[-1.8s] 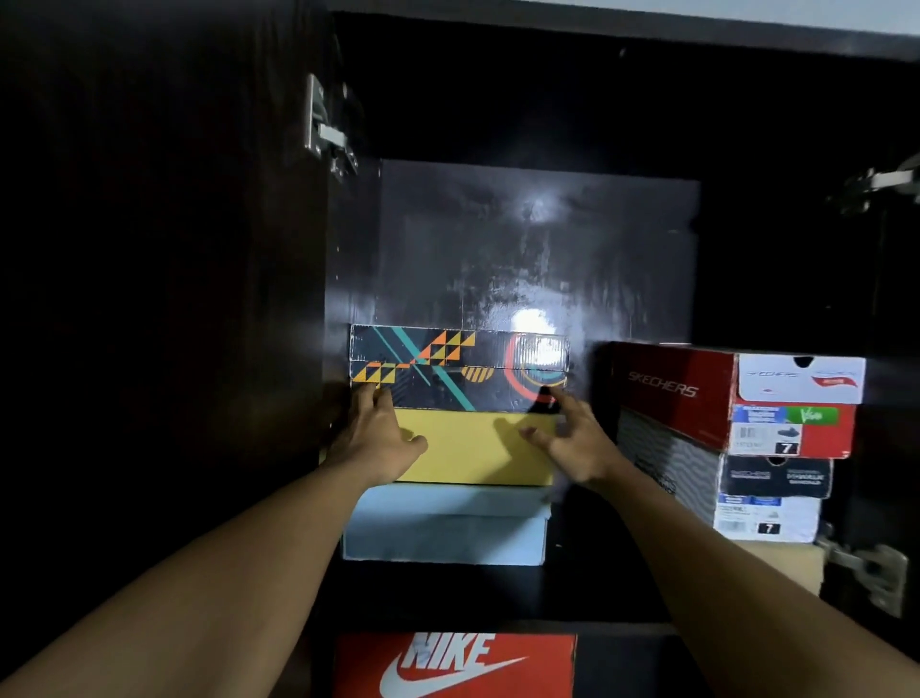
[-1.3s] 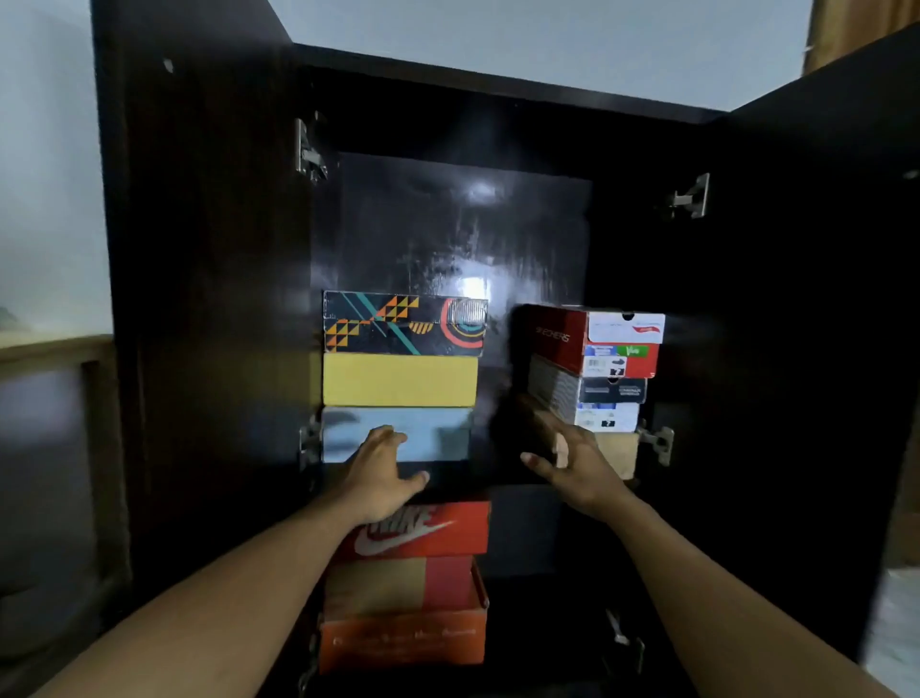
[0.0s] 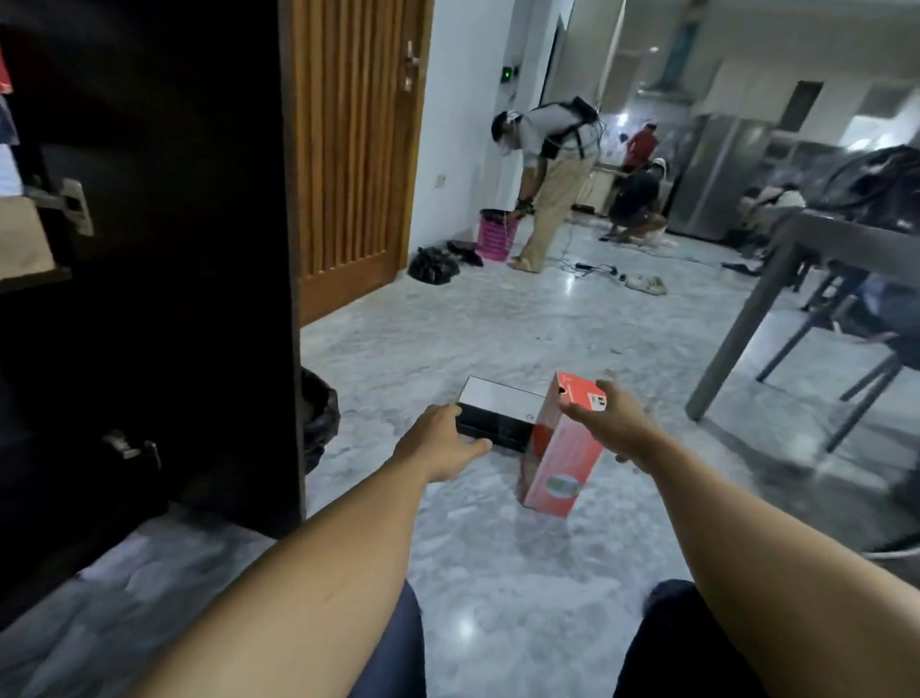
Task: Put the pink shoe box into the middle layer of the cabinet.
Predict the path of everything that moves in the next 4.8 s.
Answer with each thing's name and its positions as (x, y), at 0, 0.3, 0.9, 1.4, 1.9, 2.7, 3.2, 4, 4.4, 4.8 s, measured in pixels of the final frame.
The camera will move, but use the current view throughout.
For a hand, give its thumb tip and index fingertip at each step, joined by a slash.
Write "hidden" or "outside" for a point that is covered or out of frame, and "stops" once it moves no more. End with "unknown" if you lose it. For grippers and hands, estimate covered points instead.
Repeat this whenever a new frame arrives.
pink Skechers shoe box: (562, 445) (562, 445) (572, 433) (603, 444) (598, 486) (545, 503) (495, 453) outside hidden hidden
left hand: (489, 439)/(460, 411) (510, 454)/(485, 423) (557, 455)/(537, 426) (571, 484)/(566, 464) (557, 500)/(548, 470) (517, 519)/(486, 464) (465, 484)/(433, 429) (152, 158)/outside unknown
right hand: (565, 408)/(593, 388) (587, 429)/(609, 411) (560, 403)/(563, 386) (627, 426)/(641, 423) (658, 499)/(663, 496) (577, 550)/(596, 508) (533, 490)/(549, 441) (457, 220)/(570, 63) outside unknown

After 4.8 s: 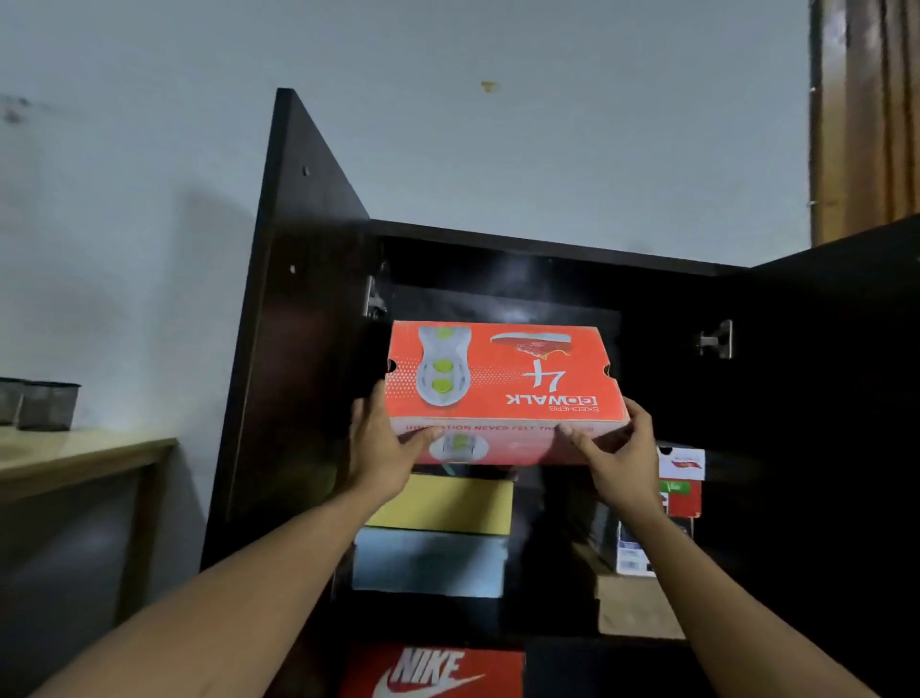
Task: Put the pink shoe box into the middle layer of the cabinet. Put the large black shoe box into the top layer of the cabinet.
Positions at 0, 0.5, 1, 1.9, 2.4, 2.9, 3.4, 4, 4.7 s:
pink Skechers shoe box: (503, 391) (464, 393) (454, 395) (462, 403) stops
left hand: (438, 431)/(397, 380) (419, 402)/(396, 374) (432, 439)/(401, 408) (505, 484)/(479, 444) outside/(900, 563) outside outside outside outside
right hand: (560, 429)/(609, 403) (521, 412)/(534, 394) (500, 431)/(514, 404) (585, 491)/(608, 459) outside unknown

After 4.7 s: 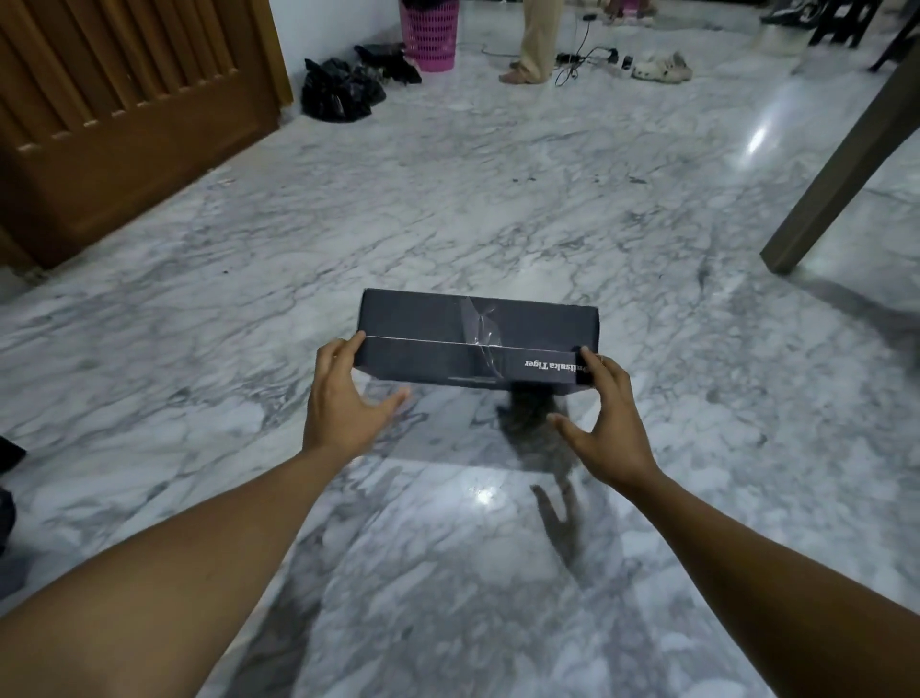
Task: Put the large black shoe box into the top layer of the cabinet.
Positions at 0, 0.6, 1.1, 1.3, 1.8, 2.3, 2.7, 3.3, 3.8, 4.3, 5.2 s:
large black Onitsuka Tiger shoe box: (479, 341) (461, 394) (477, 399) (478, 423) (473, 464) (280, 658) hidden hidden hidden hidden hidden
left hand: (407, 388)/(361, 333) (375, 370)/(328, 373) (422, 421)/(360, 363) (426, 486)/(377, 390) (409, 521)/(359, 428) unknown
right hand: (552, 415)/(583, 345) (540, 458)/(587, 376) (528, 493)/(605, 376) (533, 500)/(585, 393) (541, 531)/(590, 439) outside/(748, 468) unknown

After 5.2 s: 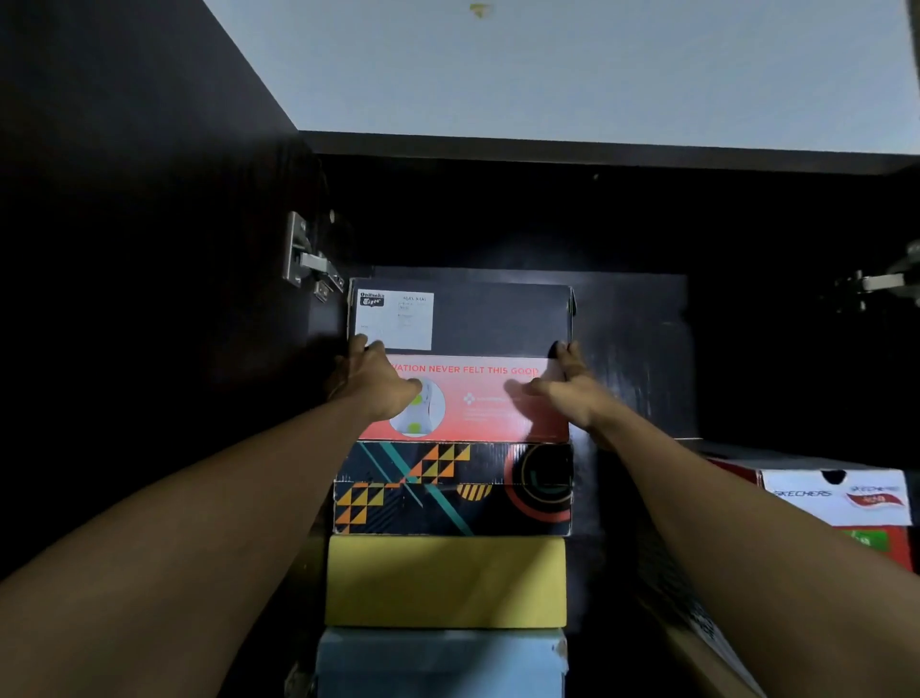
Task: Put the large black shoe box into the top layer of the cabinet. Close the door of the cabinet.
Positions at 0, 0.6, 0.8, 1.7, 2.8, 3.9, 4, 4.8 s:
large black Onitsuka Tiger shoe box: (460, 319) (467, 297) (467, 297) (467, 297) hidden hidden hidden hidden
dark left cabinet door: (144, 403) (144, 403) (144, 403) (177, 562) (451, 568) (452, 554) stops
left hand: (421, 378)/(377, 341) (444, 321)/(394, 289) (439, 248)/(381, 194) unknown
right hand: (522, 379)/(556, 344) (565, 296)/(593, 266) (561, 229)/(583, 204) outside (554, 560)/(598, 383) outside outside unknown

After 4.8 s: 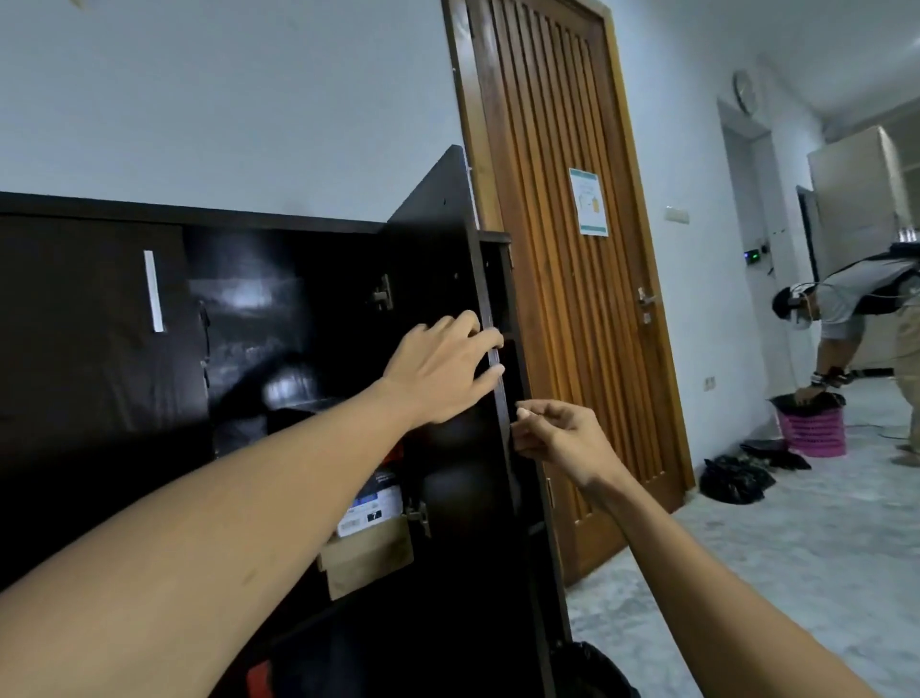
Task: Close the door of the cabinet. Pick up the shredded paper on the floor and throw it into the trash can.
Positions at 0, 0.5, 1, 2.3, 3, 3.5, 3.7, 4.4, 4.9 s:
dark right cabinet door: (457, 468) (348, 470) (344, 450) outside stops
left hand: (502, 362)/(497, 333) (270, 415)/(264, 350) (225, 444)/(217, 378) outside outside outside outside outside outside
right hand: (521, 414)/(515, 411) (267, 508)/(303, 412) (233, 542)/(251, 428) outside/(266, 613) outside outside outside outside outside

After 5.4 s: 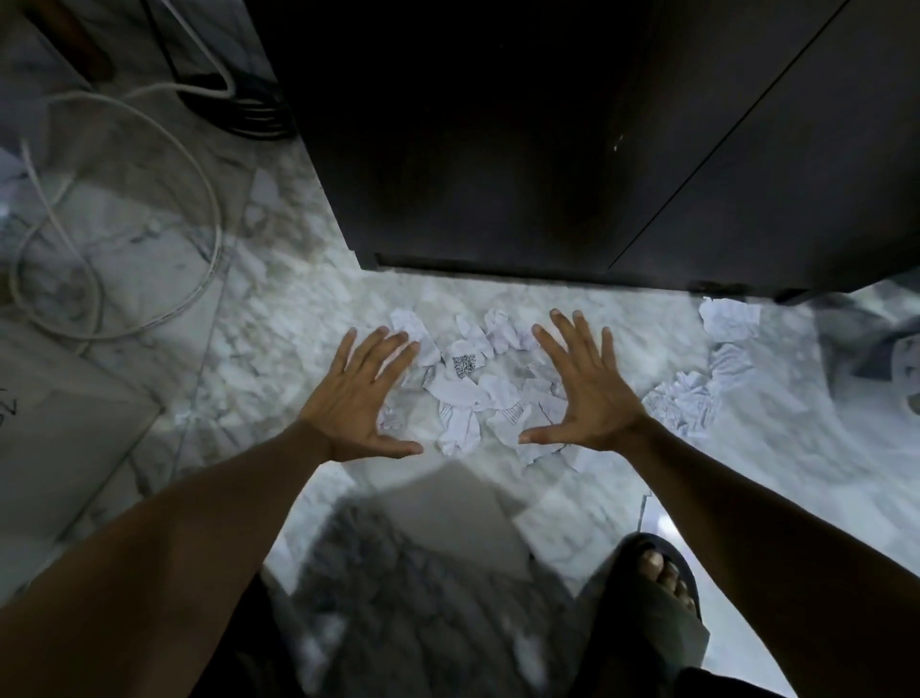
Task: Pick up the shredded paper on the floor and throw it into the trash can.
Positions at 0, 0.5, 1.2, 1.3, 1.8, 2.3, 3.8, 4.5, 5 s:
first bunch of white shredded paper: (431, 381) (451, 385) (442, 321) (444, 322) (445, 324) (447, 338) (438, 331) (438, 332) (436, 350)
second bunch of white shredded paper: (525, 389) (502, 384) (486, 328) (493, 321) (502, 318) (500, 329) (507, 331) (508, 338) (509, 350)
left hand: (423, 447)/(415, 345) (465, 451)/(456, 339) (442, 331)/(447, 317) (447, 336)/(443, 319) (454, 336)/(441, 305) (466, 345)/(455, 312) (432, 324)/(448, 290) (464, 330)/(448, 302) (450, 342)/(446, 344)
right hand: (517, 436)/(535, 327) (490, 446)/(505, 332) (465, 358)/(472, 297) (474, 339)/(492, 302) (497, 322)/(498, 281) (476, 338)/(495, 304) (508, 310)/(498, 306) (487, 349)/(502, 326) (494, 330)/(504, 345)

